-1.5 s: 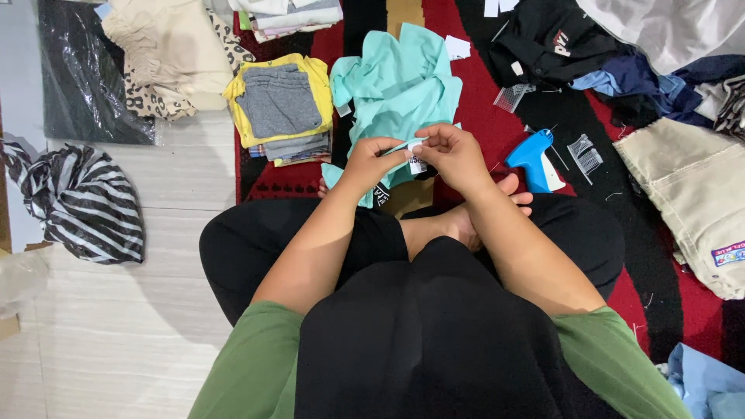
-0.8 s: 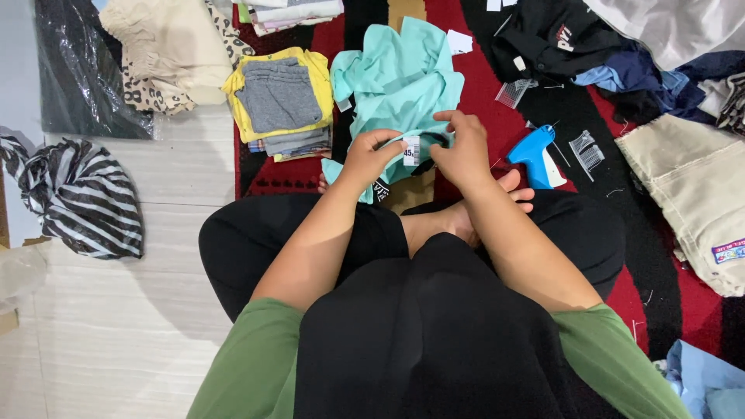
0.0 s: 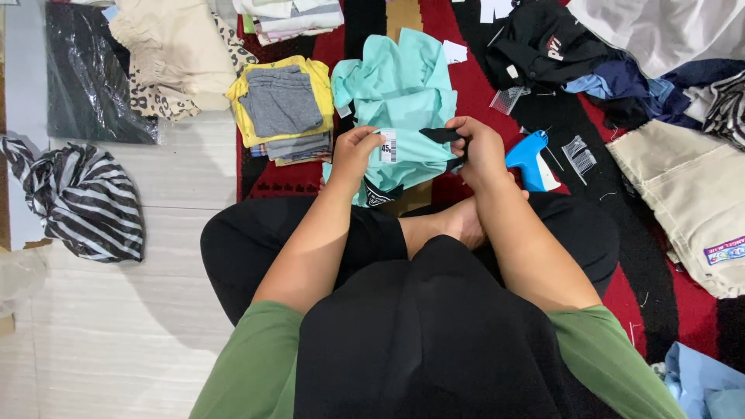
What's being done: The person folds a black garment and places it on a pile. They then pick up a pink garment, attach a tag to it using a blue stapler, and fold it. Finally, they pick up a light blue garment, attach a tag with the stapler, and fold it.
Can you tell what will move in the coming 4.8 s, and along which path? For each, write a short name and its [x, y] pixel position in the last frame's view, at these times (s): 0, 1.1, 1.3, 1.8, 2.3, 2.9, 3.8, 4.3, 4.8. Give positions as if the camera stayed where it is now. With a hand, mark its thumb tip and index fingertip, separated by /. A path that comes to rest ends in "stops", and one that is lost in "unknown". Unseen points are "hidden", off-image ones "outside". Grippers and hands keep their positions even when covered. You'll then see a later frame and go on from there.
blue tagging gun: [530, 157] [530, 157] [530, 157] [530, 157] [530, 157] [530, 157] [538, 145] [585, 107] [442, 154]
white price tag: [388, 147] [409, 155] [411, 156] [415, 156] [412, 160] [411, 151] [398, 142] stops
left hand: [386, 137]/[385, 133] [400, 149]/[401, 144] [400, 151]/[402, 145] [401, 151]/[401, 146] [403, 158]/[404, 149] [402, 147]/[402, 142] [389, 139]/[386, 135] stops
right hand: [457, 133]/[444, 124] [423, 138]/[426, 137] [418, 151]/[420, 142] [419, 149]/[417, 140] [415, 155]/[413, 145] [435, 133]/[434, 119] [532, 164]/[565, 130] [551, 121]/[557, 101] [413, 163]/[424, 154]

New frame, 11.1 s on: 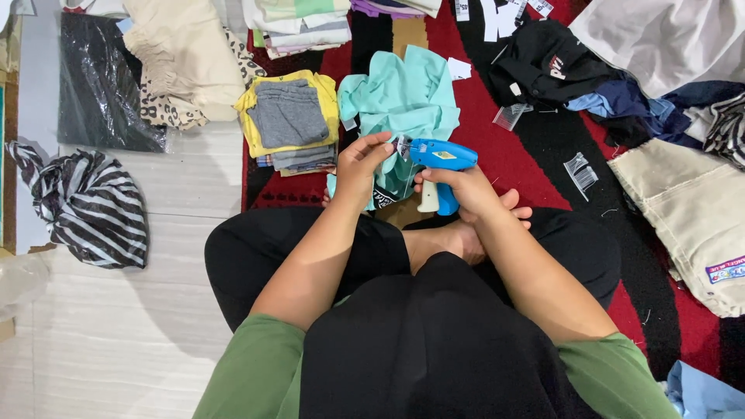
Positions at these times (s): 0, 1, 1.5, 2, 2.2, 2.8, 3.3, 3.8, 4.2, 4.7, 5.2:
white price tag: [403, 147] [403, 145] [404, 147] [401, 148] [400, 149] [387, 138] [390, 142] [400, 146] stops

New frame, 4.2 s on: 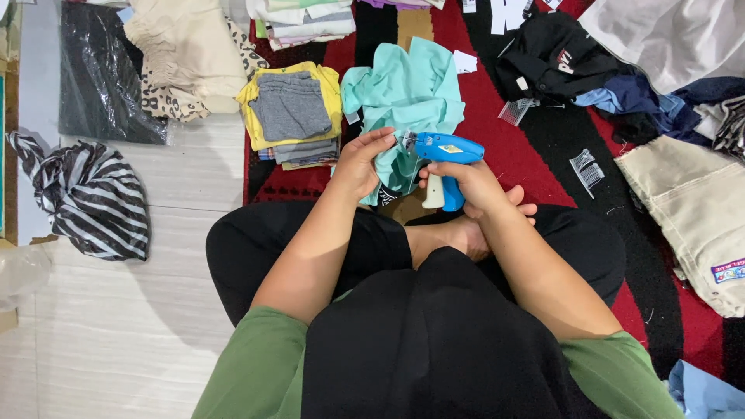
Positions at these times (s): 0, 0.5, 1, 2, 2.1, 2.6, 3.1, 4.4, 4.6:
blue tagging gun: [448, 156] [447, 156] [447, 157] [447, 158] [447, 158] [443, 160] [444, 161] [537, 152] [537, 152]
white price tag: [404, 140] [405, 139] [405, 139] [406, 140] [407, 141] [405, 150] [406, 151] [424, 165] [427, 167]
left hand: [393, 140]/[391, 130] [395, 142]/[393, 132] [396, 140]/[393, 130] [401, 143]/[399, 135] [403, 145]/[400, 136] [405, 153]/[402, 143] [405, 156]/[403, 144] [408, 158]/[408, 145] [415, 176]/[418, 151]
right hand: [425, 166]/[439, 155] [424, 166]/[438, 154] [425, 166]/[438, 155] [426, 167]/[435, 156] [426, 167]/[431, 158] [426, 161]/[421, 173] [433, 144]/[432, 176] [463, 155]/[467, 111] [444, 170]/[434, 155]

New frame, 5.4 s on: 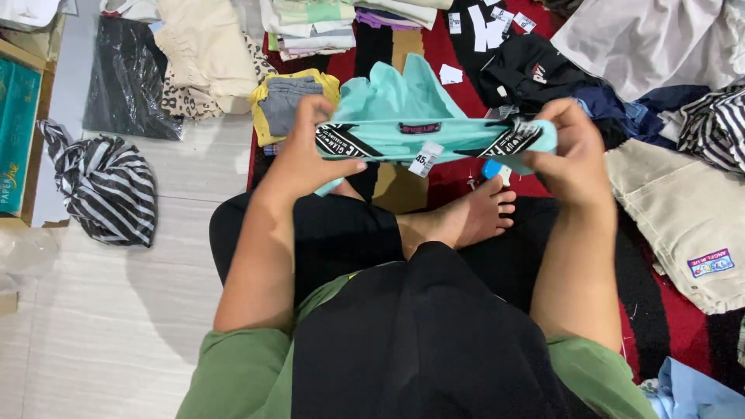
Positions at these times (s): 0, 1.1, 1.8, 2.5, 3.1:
mint green printed shirt: [419, 126] [438, 149] [440, 110] [417, 105] [387, 147]
left hand: [363, 163]/[331, 104] [326, 227]/[325, 217] [378, 140]/[351, 132] [400, 169]/[412, 144] [323, 214]/[314, 204]
right hand: [515, 159]/[538, 121] [546, 233]/[540, 222] [483, 127]/[502, 131] [411, 183]/[408, 166] [476, 153]/[462, 132]

